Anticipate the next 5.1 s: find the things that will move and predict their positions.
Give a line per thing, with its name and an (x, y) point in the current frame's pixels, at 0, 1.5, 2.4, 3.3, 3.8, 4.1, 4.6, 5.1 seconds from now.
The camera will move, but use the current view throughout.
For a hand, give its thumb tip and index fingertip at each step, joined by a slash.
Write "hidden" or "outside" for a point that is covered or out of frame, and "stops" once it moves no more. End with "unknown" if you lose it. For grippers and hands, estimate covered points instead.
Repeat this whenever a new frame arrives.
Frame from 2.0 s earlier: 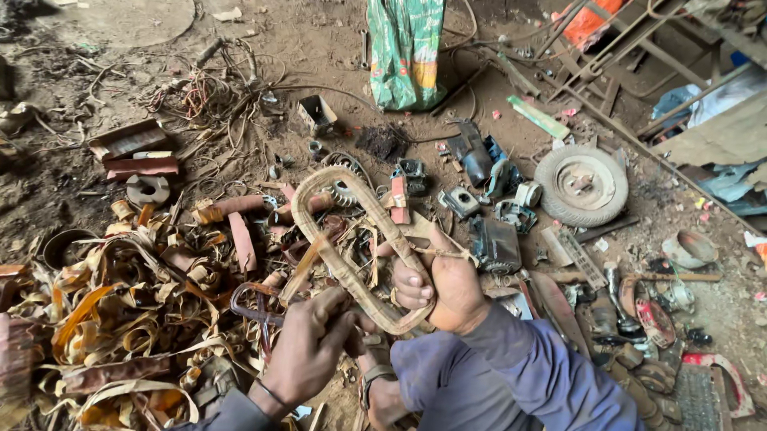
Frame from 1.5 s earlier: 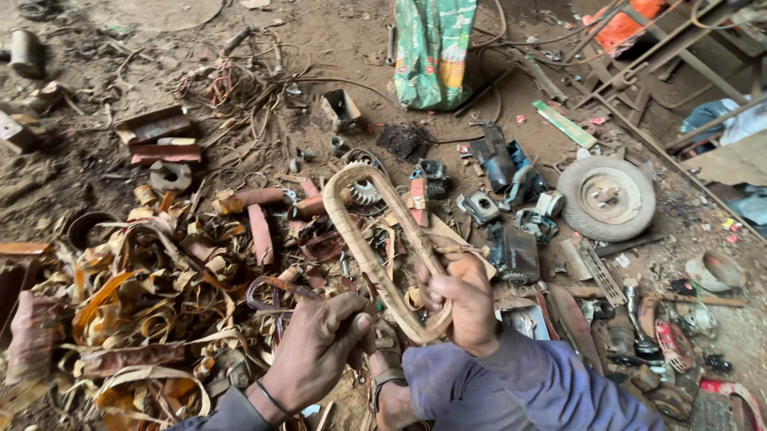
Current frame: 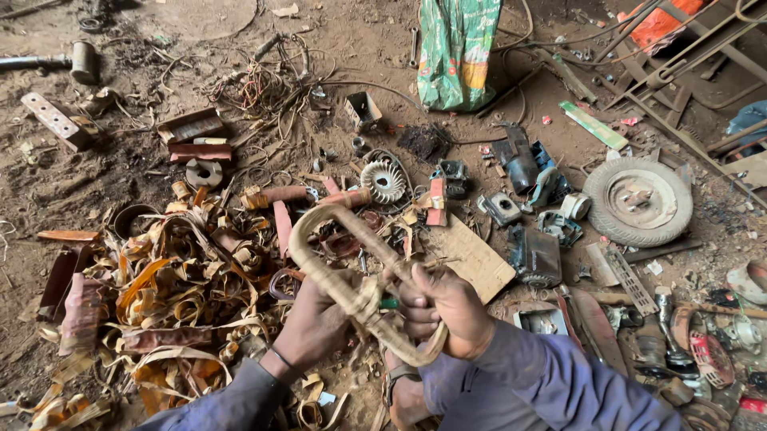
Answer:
tape-wrapped copper coil loop: (367, 283) (372, 273) (351, 270) (353, 301) (353, 280) (340, 274) (366, 279) (357, 288)
tan insulation tape strip: (369, 297) (360, 270) hidden (331, 278) (337, 285) hidden hidden hidden
thin metal blade: hidden hidden hidden hidden (426, 279) (398, 283) (412, 277) (425, 272)
left hand: (371, 296)/(370, 293) (351, 307)/(366, 265) (343, 283)/(345, 266) (329, 254)/(342, 241) (320, 279)/(327, 288) (336, 275)/(333, 274) (319, 269)/(333, 280) (324, 266)/(336, 265)
right hand: (423, 264)/(393, 277) (424, 258)/(415, 273) (380, 292)/(378, 273) (409, 280)/(382, 292) (398, 276)/(375, 269) (383, 287)/(372, 264) (420, 264)/(396, 279) (409, 269)/(395, 281)

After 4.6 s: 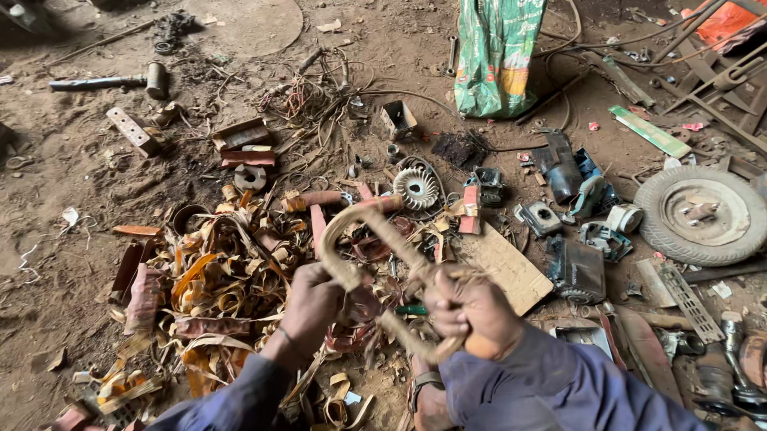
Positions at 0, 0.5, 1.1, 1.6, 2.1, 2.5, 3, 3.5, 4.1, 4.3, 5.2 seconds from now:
tape-wrapped copper coil loop: (391, 283) (382, 290) (377, 292) (363, 290) (357, 295) (347, 288) (365, 279) (366, 273) (353, 291) (368, 299) (362, 283)
thin metal blade: (436, 283) (449, 278) (407, 286) hidden hidden hidden hidden hidden hidden hidden hidden
left hand: (348, 271)/(361, 282) (351, 268)/(363, 267) (366, 271)/(375, 291) (367, 266)/(381, 282) (366, 286)/(372, 276) (353, 303)/(361, 260) (361, 284)/(351, 263) (373, 261)/(374, 260) (353, 291)/(363, 280) (375, 297)/(381, 286) (360, 278)/(362, 272)
right hand: (445, 270)/(421, 284) (434, 274)/(419, 286) (399, 297)/(407, 309) (388, 280)/(379, 284) (397, 269)/(388, 277) (410, 277)/(395, 255) (398, 270)/(387, 260) (389, 289)/(392, 282) (362, 280)/(356, 260) (362, 295)/(355, 284) (393, 266)/(380, 252)

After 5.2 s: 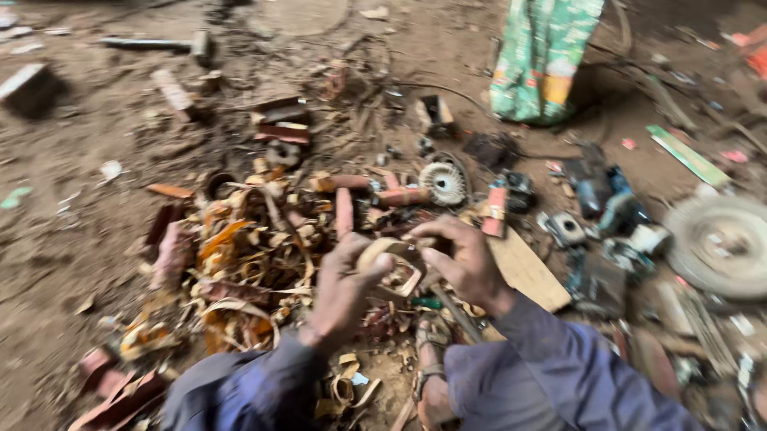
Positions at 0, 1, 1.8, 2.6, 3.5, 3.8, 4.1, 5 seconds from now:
tape-wrapped copper coil loop: (391, 266) (373, 262) (383, 304) (386, 278) (415, 294) (408, 300) (408, 320) (393, 296)
thin metal blade: hidden hidden hidden hidden (413, 260) (486, 266) (487, 268) hidden
left hand: (390, 260)/(392, 256) (379, 264)/(378, 255) (368, 326)/(380, 315) (397, 305)/(392, 278) (411, 299)/(405, 291) (401, 275)/(416, 288) (414, 307)/(419, 311) (391, 287)/(394, 279)
right hand: (423, 253)/(411, 238) (396, 274)/(379, 266) (404, 303)/(396, 288) (402, 279)/(401, 271) (415, 278)/(415, 274) (404, 314)/(425, 294) (416, 327)/(426, 297) (413, 290)/(398, 274)

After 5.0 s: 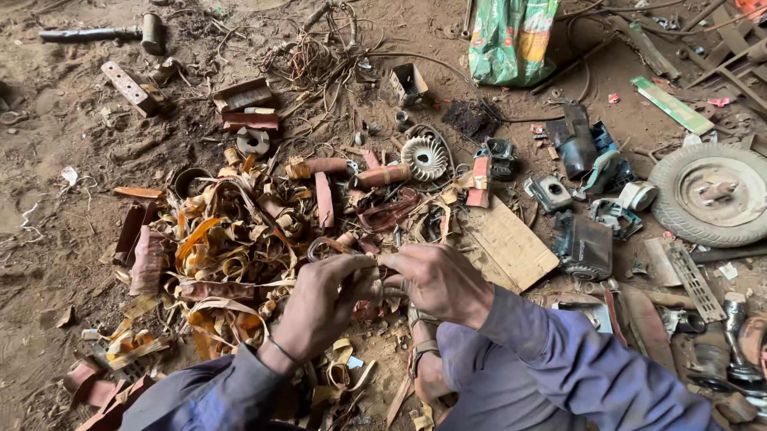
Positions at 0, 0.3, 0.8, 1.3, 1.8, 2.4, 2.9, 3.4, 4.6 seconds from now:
tape-wrapped copper coil loop: (374, 281) (379, 281) (398, 256) (399, 260) (411, 255) (388, 254) (360, 227) (360, 211) (359, 270)
left hand: (370, 273)/(373, 264) (365, 254)/(372, 253) (349, 264)/(353, 272) (381, 289)/(391, 280) (385, 288)/(390, 299) (379, 266)/(380, 256) (364, 259)/(363, 248) (377, 252)/(369, 244) (345, 250)/(352, 260)
right hand: (396, 273)/(379, 258) (403, 265)/(382, 252) (407, 229)/(400, 225) (412, 225)/(399, 230) (431, 212)/(414, 219) (415, 219)/(398, 225) (392, 238)/(404, 223) (386, 229)/(393, 227) (394, 267)/(370, 274)

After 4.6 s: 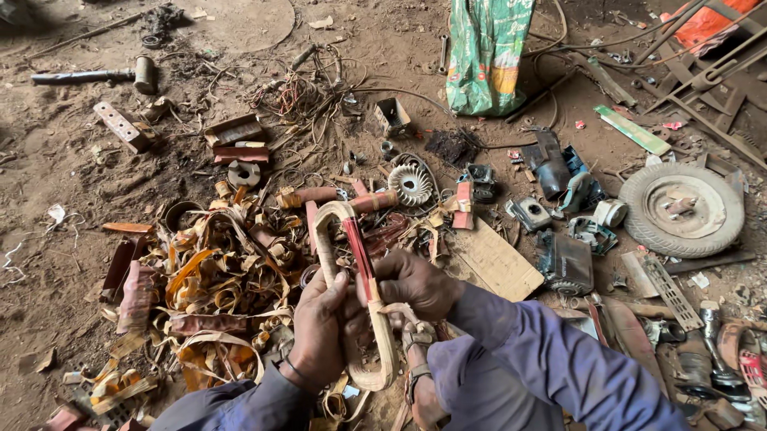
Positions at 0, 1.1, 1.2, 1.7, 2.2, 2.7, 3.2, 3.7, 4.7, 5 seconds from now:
tape-wrapped copper coil loop: (355, 295) (324, 278) (326, 279) (326, 279) (346, 301) (343, 290) (328, 296) (346, 295) (396, 300) (392, 291)
left hand: (340, 275)/(347, 285) (315, 270)/(309, 273) (314, 269)/(309, 273) (315, 270)/(310, 273) (331, 292)/(317, 300) (323, 289)/(312, 298) (318, 283)/(302, 293) (340, 289)/(323, 296) (375, 306)/(368, 316) (380, 293)/(366, 303)
right hand: (388, 289)/(365, 297) (403, 269)/(391, 254) (401, 269)/(391, 257) (402, 261)/(393, 244) (392, 251)/(378, 251) (394, 253)/(397, 257) (407, 238)/(406, 226) (388, 241)/(388, 239) (432, 279)/(410, 300) (416, 281)/(398, 289)

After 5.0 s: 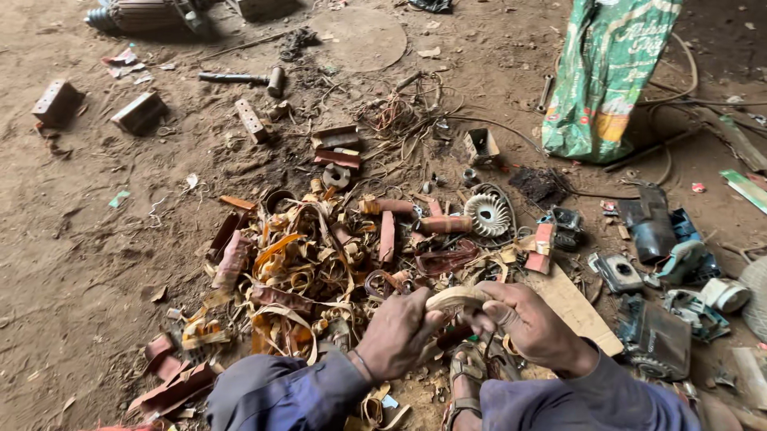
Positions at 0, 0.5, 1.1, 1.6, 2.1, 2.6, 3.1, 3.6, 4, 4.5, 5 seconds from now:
tape-wrapped copper coil loop: (455, 311) (434, 316) (430, 288) (450, 289) (419, 302) (434, 308) (430, 300) (458, 333) (449, 322) (447, 314) (435, 348)
left hand: (443, 310)/(426, 317) (429, 301)/(437, 299) (419, 296)/(417, 287) (446, 288)/(435, 304) (416, 282)/(423, 292) (426, 274)/(432, 296) (427, 282)/(435, 294) (455, 327)/(457, 357) (441, 305)/(445, 328) (436, 312)/(435, 300) (429, 309)/(430, 279)
right hand: (483, 307)/(461, 311) (474, 293)/(469, 268) (446, 275)/(450, 255) (476, 266)/(472, 261) (450, 271)/(455, 245) (447, 272)/(447, 259) (449, 264)/(448, 252) (469, 340)/(466, 317) (453, 323)/(462, 304) (447, 325)/(465, 306) (452, 299)/(445, 296)

